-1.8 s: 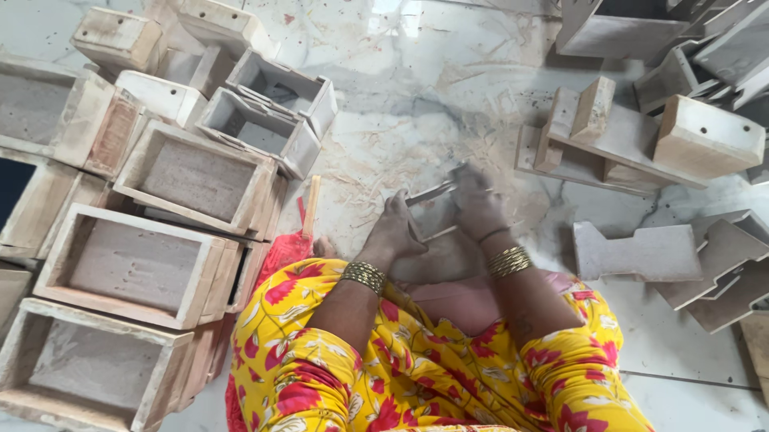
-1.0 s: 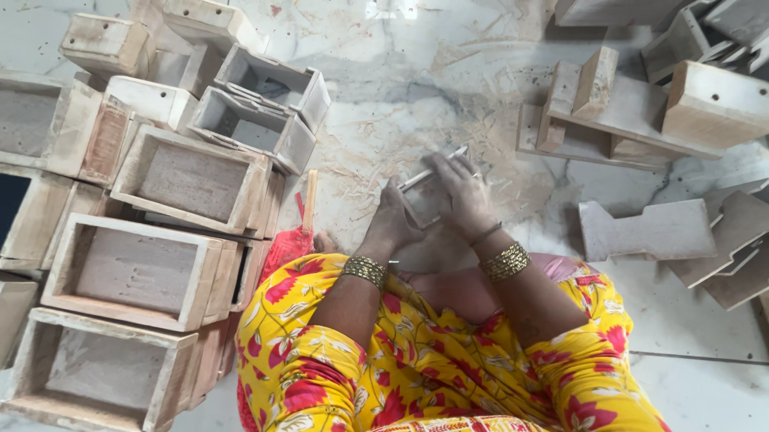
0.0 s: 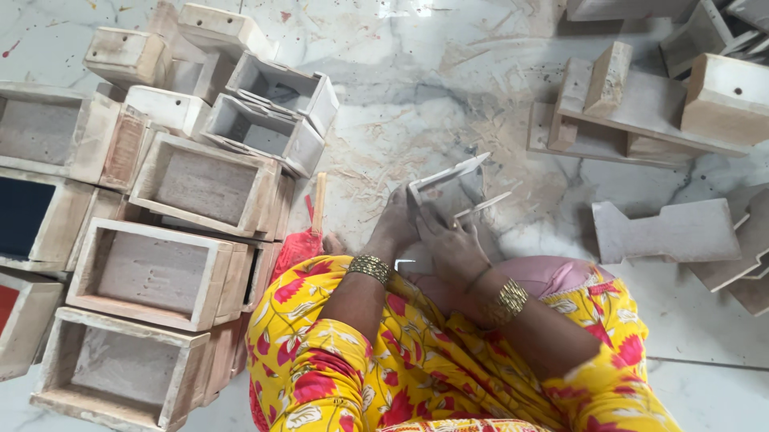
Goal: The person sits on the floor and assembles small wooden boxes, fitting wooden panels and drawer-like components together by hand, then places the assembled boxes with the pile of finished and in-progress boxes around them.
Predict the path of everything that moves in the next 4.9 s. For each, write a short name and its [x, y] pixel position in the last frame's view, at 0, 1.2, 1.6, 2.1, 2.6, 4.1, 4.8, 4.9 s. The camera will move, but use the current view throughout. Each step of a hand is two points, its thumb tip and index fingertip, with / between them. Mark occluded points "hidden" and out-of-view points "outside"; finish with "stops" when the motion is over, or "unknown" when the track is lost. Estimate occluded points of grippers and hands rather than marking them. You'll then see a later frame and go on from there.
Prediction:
small whitish wooden holder with notched sides: [452, 197] [429, 172] [423, 201] [406, 195] [408, 197] [432, 214] [409, 189] [406, 189]
dark sandpaper piece: [428, 214] hidden [429, 186] [418, 213] [411, 219] hidden hidden hidden
left hand: [431, 220]/[420, 188] [415, 209]/[413, 193] [386, 178]/[395, 178] [359, 175]/[375, 181] [365, 177]/[375, 190] [385, 176]/[386, 189] [354, 170]/[373, 181] [357, 170]/[377, 182]
right hand: [425, 249]/[417, 210] [483, 217]/[454, 193] [455, 224]/[432, 186] [446, 243]/[412, 199] [428, 262]/[402, 210] [461, 201]/[453, 168] [451, 212]/[441, 172] [444, 223]/[422, 192]

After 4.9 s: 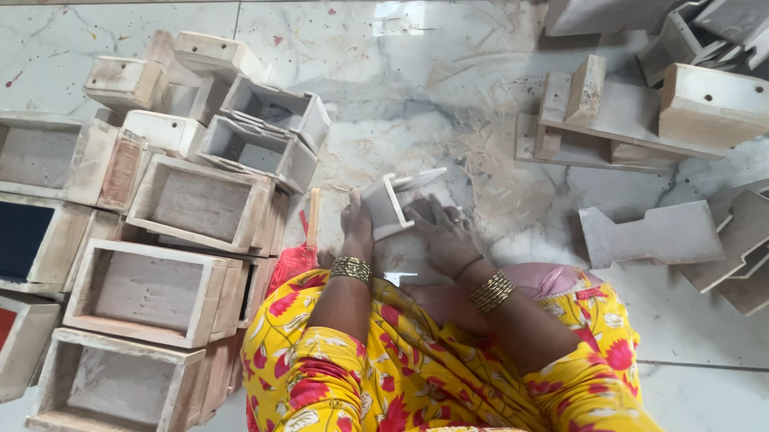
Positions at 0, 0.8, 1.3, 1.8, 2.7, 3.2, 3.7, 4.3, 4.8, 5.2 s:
small whitish wooden holder with notched sides: [399, 202] [406, 214] [402, 215] [396, 205] [393, 206] [423, 199] [399, 203] [409, 188] [408, 184] [404, 184]
dark sandpaper piece: hidden [421, 209] [425, 207] [412, 222] [415, 217] [439, 191] [422, 200] [419, 205] [432, 190] [441, 178]
left hand: [351, 185]/[370, 195] [365, 184]/[372, 206] [366, 185]/[371, 203] [358, 183]/[367, 202] [356, 182]/[364, 203] [407, 220]/[404, 213] [392, 199]/[387, 183] [422, 206]/[392, 186] [424, 195]/[411, 188] [428, 211]/[412, 181]
right hand: [437, 234]/[415, 203] [435, 248]/[425, 197] [431, 253]/[417, 199] [434, 253]/[416, 205] [442, 244]/[422, 195] [462, 224]/[445, 182] [448, 236]/[420, 198] [433, 241]/[424, 197] [430, 248]/[409, 210] [444, 217]/[455, 169]

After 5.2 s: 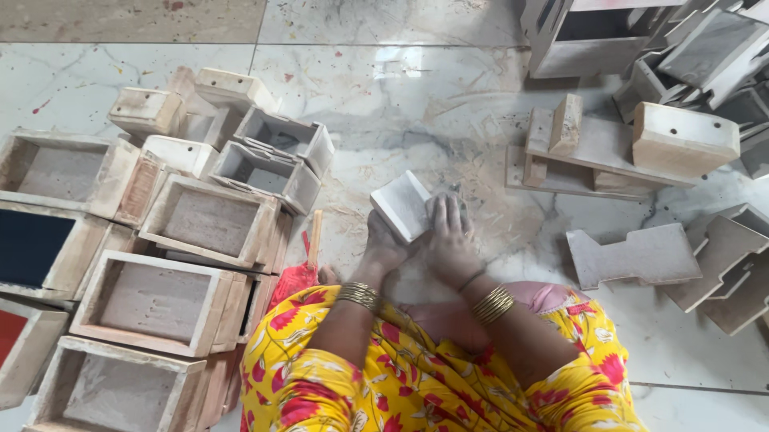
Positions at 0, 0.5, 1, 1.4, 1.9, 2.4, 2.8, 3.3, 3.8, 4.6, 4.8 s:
small whitish wooden holder with notched sides: [402, 209] [385, 217] [382, 218] [388, 218] [398, 229] [401, 229] [392, 228] [395, 221] [390, 223] [397, 233] [387, 228]
dark sandpaper piece: [437, 204] [417, 214] [396, 226] [416, 215] [439, 203] [449, 203] [412, 215] [398, 232] [393, 238] [453, 204] [399, 229]
left hand: [425, 234]/[410, 206] [365, 204]/[367, 205] [355, 209]/[371, 206] [355, 208]/[379, 204] [359, 208]/[376, 205] [362, 208]/[377, 206] [362, 208]/[380, 205] [364, 209]/[387, 207] [360, 212]/[383, 207] [360, 215]/[375, 210] [358, 216]/[376, 209]
right hand: [440, 241]/[450, 196] [406, 269]/[403, 231] [400, 255]/[394, 222] [396, 260]/[384, 228] [433, 228]/[426, 196] [436, 228]/[442, 186] [413, 243]/[406, 217] [393, 262]/[391, 239] [398, 262]/[392, 236] [436, 214]/[449, 181] [408, 248]/[405, 223]

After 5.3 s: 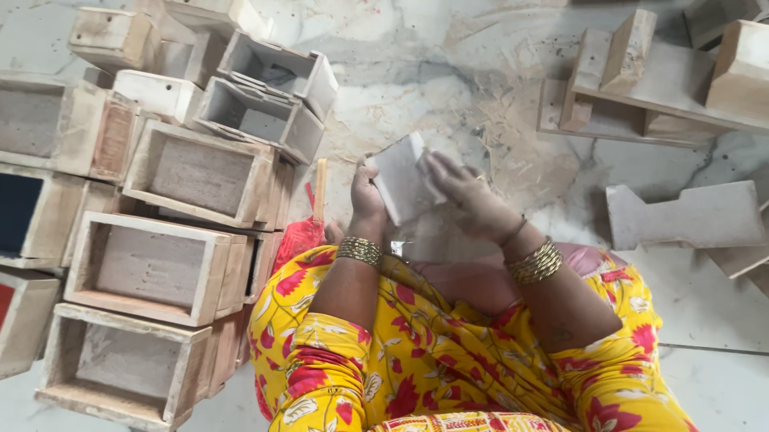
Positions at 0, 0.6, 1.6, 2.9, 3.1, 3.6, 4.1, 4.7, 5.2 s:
small whitish wooden holder with notched sides: [404, 180] [407, 186] [424, 168] [426, 169] [423, 171] [436, 169] [438, 168] [422, 168] [414, 162]
dark sandpaper piece: [430, 168] [420, 183] hidden [452, 180] [450, 183] hidden hidden hidden [436, 180]
left hand: [372, 166]/[376, 149] [378, 158]/[379, 159] [439, 195]/[423, 198] [432, 161]/[386, 142] [427, 165]/[377, 145] [455, 192]/[420, 138] [455, 194]/[423, 139] [440, 189]/[405, 137] [426, 192]/[396, 141]
right hand: [449, 200]/[429, 157] [450, 216]/[420, 169] [447, 198]/[437, 166] [460, 190]/[448, 171] [456, 198]/[446, 179] [436, 216]/[428, 192] [435, 217]/[427, 192] [427, 219]/[424, 205] [432, 209]/[420, 206]

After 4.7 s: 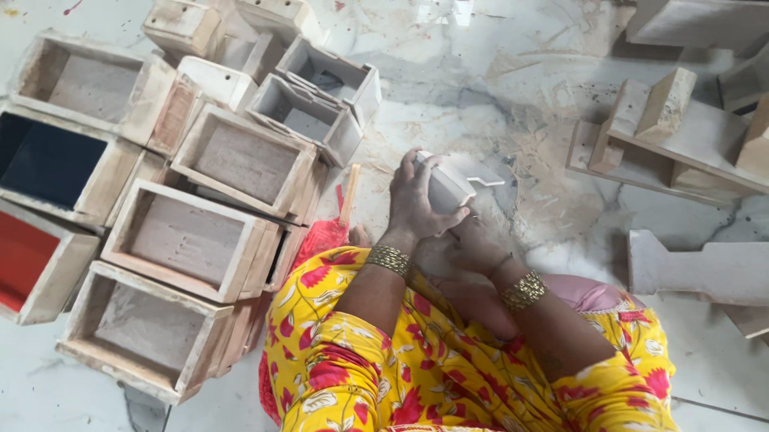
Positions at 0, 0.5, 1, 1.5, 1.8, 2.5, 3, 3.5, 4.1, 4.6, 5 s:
small whitish wooden holder with notched sides: [452, 187] [447, 181] [475, 191] [457, 190] [458, 202] [456, 196] [430, 170] [338, 83] [262, 41] [265, 83] [263, 83]
dark sandpaper piece: hidden [459, 202] [487, 205] [496, 182] [475, 190] [476, 179] [501, 176] [505, 168] [496, 178] [486, 188] [484, 178]
left hand: [466, 210]/[441, 156] [452, 212]/[431, 159] [457, 229]/[452, 176] [440, 189]/[425, 161] [452, 195]/[432, 172] [446, 185]/[422, 169] [424, 158]/[417, 150] [344, 126]/[338, 119] [222, 58]/[203, 50] [218, 50]/[212, 33] [273, 80]/[269, 61]
right hand: [445, 238]/[444, 225] [451, 230]/[440, 226] [458, 223]/[462, 195] [500, 198]/[495, 184] [489, 189]/[483, 178] [483, 182]/[486, 179] [532, 171]/[528, 165] [533, 167]/[531, 158] [513, 175]/[512, 167] [497, 186]/[499, 178] [496, 178]/[497, 170]

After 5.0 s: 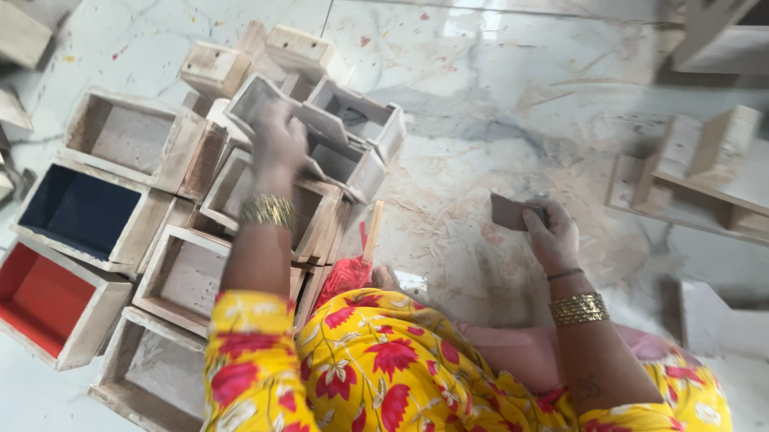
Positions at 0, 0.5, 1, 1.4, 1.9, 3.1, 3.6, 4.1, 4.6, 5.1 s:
dark sandpaper piece: [514, 212] [657, 225] [745, 338] [631, 260] [564, 250] [500, 230] [512, 225] [515, 230] [503, 229] [513, 233]
small whitish wooden holder with notched sides: [726, 322] [726, 322] [725, 299] [601, 216] [505, 245] [469, 241] [475, 244] [477, 241] [471, 237] [476, 241]
left hand: [298, 120]/[295, 102] [488, 293]/[498, 257] [476, 297]/[480, 263] [474, 281]/[462, 218] [496, 257]/[464, 223] [459, 220]/[446, 214] [463, 228]/[449, 217] [465, 225]/[449, 214] [463, 221]/[445, 208] [468, 227]/[450, 212]
right hand: [527, 213]/[529, 204] [695, 240]/[703, 225] outside [668, 213]/[660, 206] [569, 207]/[569, 217] [500, 252]/[493, 209] [502, 253]/[501, 214] [510, 254]/[506, 214] [508, 251]/[499, 219] [512, 251]/[507, 239]

